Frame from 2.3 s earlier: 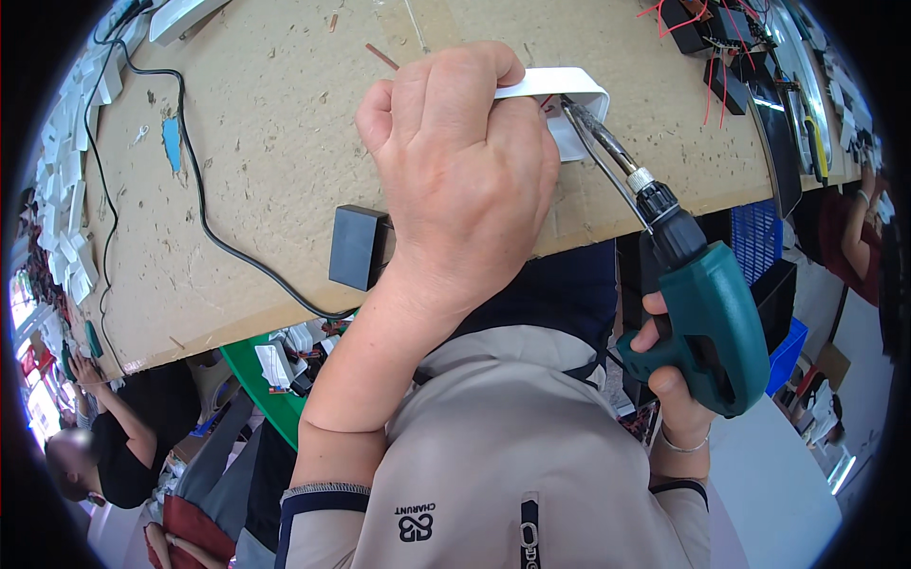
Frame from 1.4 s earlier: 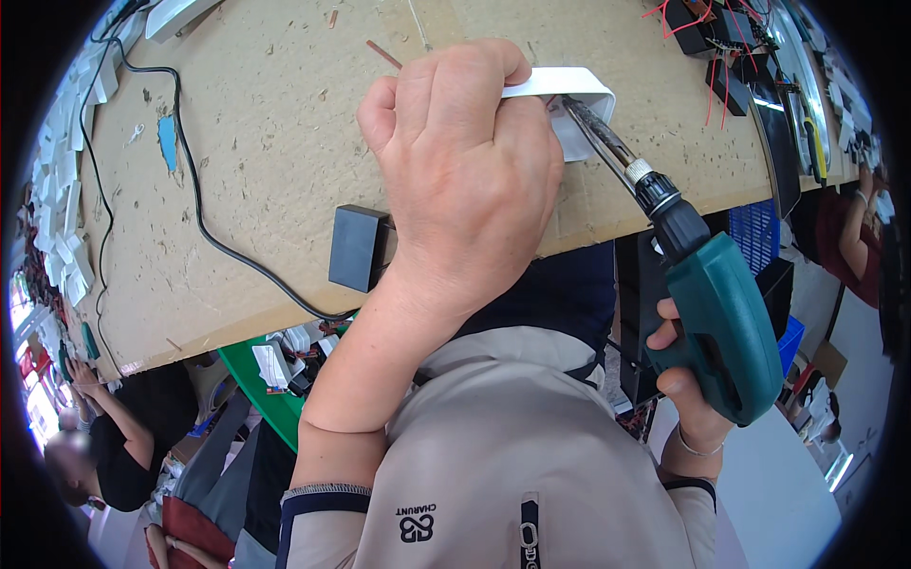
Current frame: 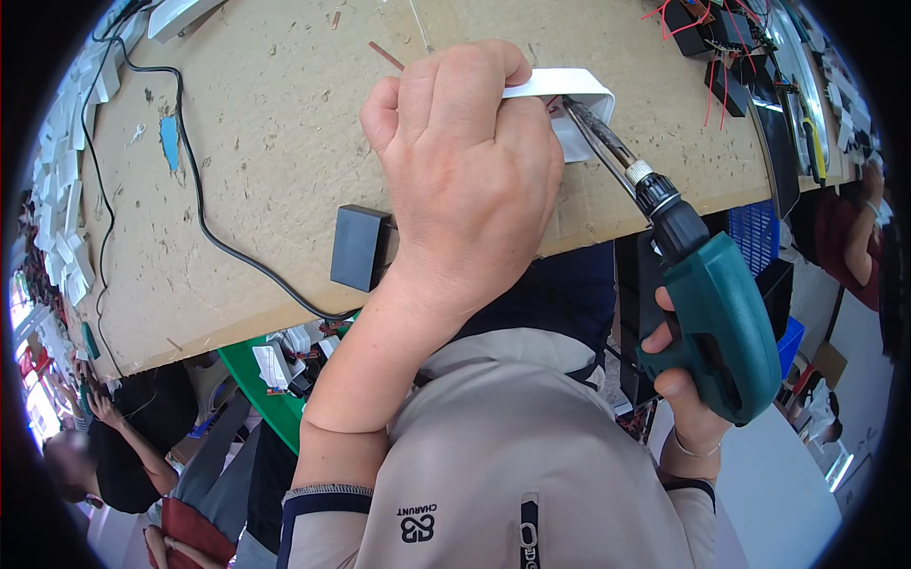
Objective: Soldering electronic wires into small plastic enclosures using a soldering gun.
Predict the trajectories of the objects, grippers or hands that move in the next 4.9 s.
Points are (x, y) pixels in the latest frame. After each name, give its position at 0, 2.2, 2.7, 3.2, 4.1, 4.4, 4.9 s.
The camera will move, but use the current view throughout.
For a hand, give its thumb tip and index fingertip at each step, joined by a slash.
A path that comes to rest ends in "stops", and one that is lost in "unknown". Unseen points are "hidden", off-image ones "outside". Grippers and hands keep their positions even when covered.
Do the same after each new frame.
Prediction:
green soldering gun: (707, 296) (869, 368) hidden hidden (843, 219) (823, 220) (810, 221)
white plastic enclosure: hidden (143, 282) (237, 374) hidden hidden hidden hidden
black capacitor with wired circuit board: (360, 248) (291, 342) hidden hidden hidden hidden hidden
white plastic enclosure: (182, 13) (182, 13) (182, 13) (182, 13) (274, 1) (416, 109) (409, 88)

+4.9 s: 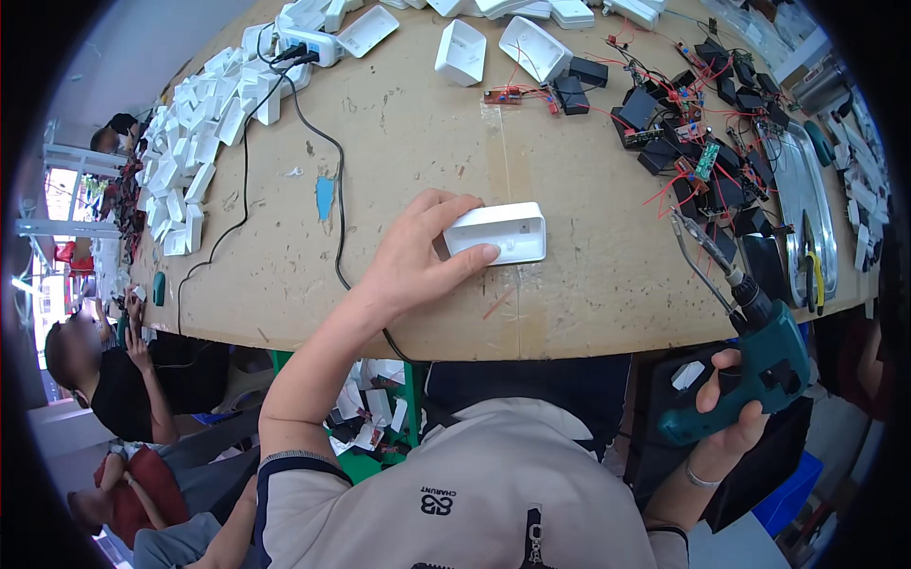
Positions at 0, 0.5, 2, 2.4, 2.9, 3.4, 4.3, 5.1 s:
green soldering gun: (769, 344) (765, 343) (608, 245) (623, 261) (628, 282) (652, 312) (691, 371) (645, 411)
white plastic enclosure: (495, 235) (526, 253) (526, 253) (526, 253) (526, 253) (526, 253) (535, 255) (541, 254)
black capacitor with wired circuit board: (571, 95) (568, 99) (373, 286) (393, 310) (414, 327) stops
left hand: (488, 251)/(473, 206) (517, 95)/(509, 88) (480, 298)/(494, 288) (509, 315)/(516, 307) (533, 312)/(540, 301) (535, 319)/(544, 312) (528, 270)/(527, 264) (528, 267)/(527, 261)
right hand: (756, 411)/(750, 331) (751, 405)/(741, 332) (621, 276)/(580, 224) (636, 293)/(600, 241) (643, 322)/(611, 256) unknown

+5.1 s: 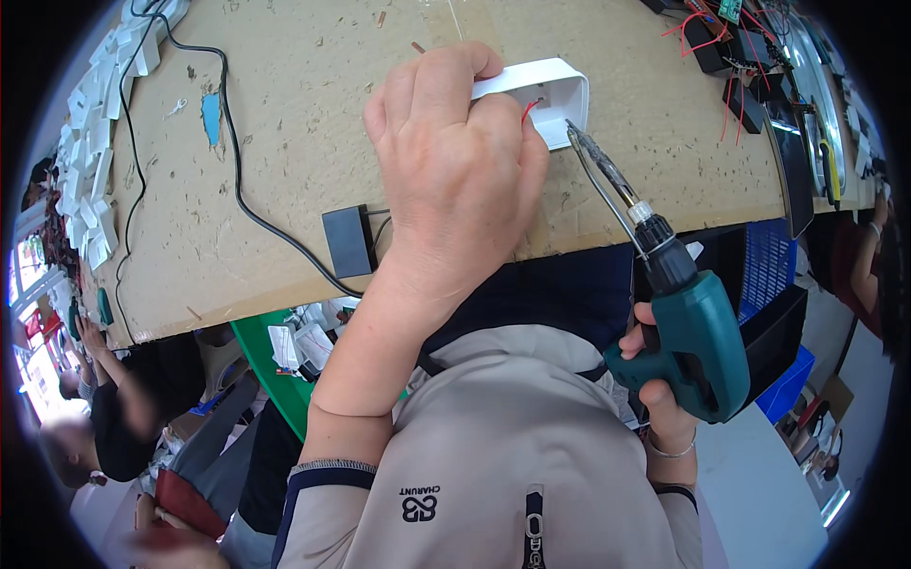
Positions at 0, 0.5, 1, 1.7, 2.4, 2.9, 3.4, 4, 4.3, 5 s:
green soldering gun: (692, 316) (686, 287) (685, 277) (689, 274) (691, 271) (695, 274) (694, 274) (700, 290) (700, 291) (731, 331)
left hand: (504, 125)/(503, 116) (510, 125)/(503, 116) (512, 125)/(504, 117) (514, 127)/(507, 119) (514, 128)/(509, 118) (513, 128)/(507, 119) (514, 126)/(507, 117) (514, 123)/(506, 115) (514, 124)/(506, 116) (523, 196)/(540, 162)
right hand: (643, 401)/(655, 301) (634, 375)/(661, 278) (619, 363)/(671, 258) (623, 358)/(678, 260) (626, 359)/(681, 260) (632, 365)/(683, 264) (628, 366)/(681, 262) (644, 388)/(679, 279) (653, 387)/(684, 282) (672, 420)/(691, 312)

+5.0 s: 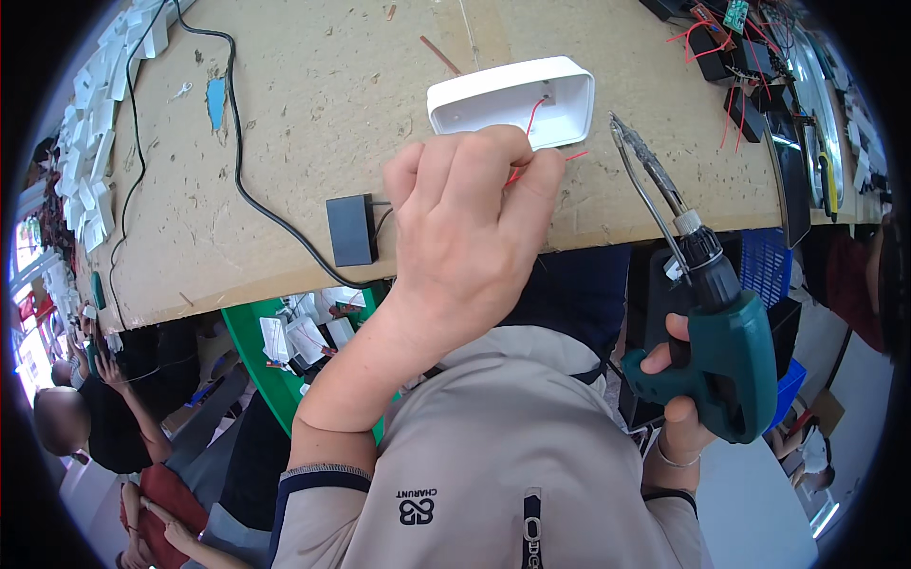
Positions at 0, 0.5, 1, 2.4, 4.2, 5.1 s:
green soldering gun: (726, 334) (733, 335) (730, 330) (710, 268) stops
white plastic enclosure: (511, 105) (510, 104) (509, 103) (537, 103) stops
left hand: (523, 193)/(542, 159) (540, 181)/(552, 161) (527, 156)/(533, 145) (517, 110)/(518, 98) stops
right hand: (666, 421)/(686, 316) (678, 420)/(686, 314) (673, 410)/(686, 314) (662, 358)/(704, 245) (649, 360)/(706, 255) (646, 358)/(702, 247)

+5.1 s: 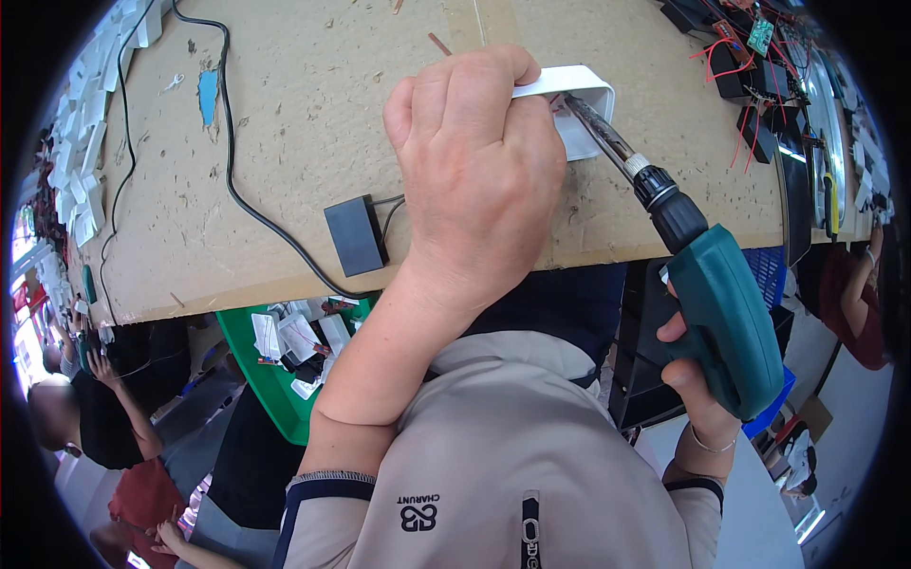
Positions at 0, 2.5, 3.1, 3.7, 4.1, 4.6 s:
green soldering gun: (715, 284) (716, 283) (718, 281) (720, 294) (790, 293) (721, 146)
right hand: (645, 378)/(706, 268) (650, 370)/(710, 263) (650, 372)/(714, 260) (654, 391)/(716, 273) (757, 391)/(735, 234) (776, 225)/(660, 88)

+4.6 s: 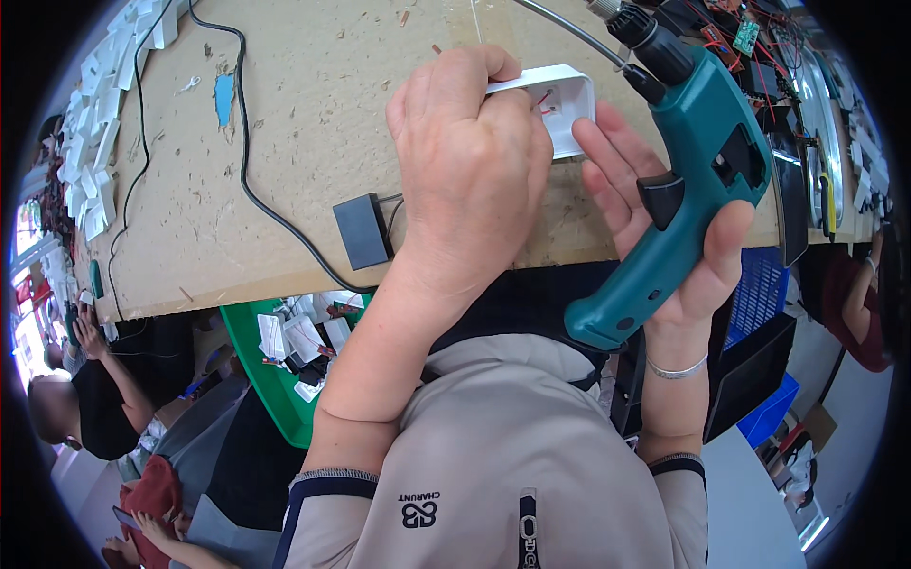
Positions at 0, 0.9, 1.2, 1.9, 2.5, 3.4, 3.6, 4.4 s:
green soldering gun: (705, 142) (690, 121) (721, 171) (780, 178) (793, 212) (784, 206) (785, 216) (795, 269)
white plastic enclosure: (530, 112) (517, 97) (588, 115) (199, 294) hidden hidden hidden hidden
white plastic enclosure: hidden hidden outside outside outside outside (449, 34) (505, 32)
left hand: (522, 120)/(517, 110) (505, 92)/(502, 86) (553, 138)/(525, 92) (192, 313)/(173, 259) (207, 332)/(206, 304) outside (487, 92)/(490, 76) (595, 105)/(628, 96)
right hand: (759, 212)/(647, 92) (755, 182)/(627, 77) (738, 197)/(649, 123) (779, 173)/(734, 119) (796, 285)/(742, 161) (792, 287)/(763, 196) (790, 297)/(761, 201) (788, 348)/(768, 242)

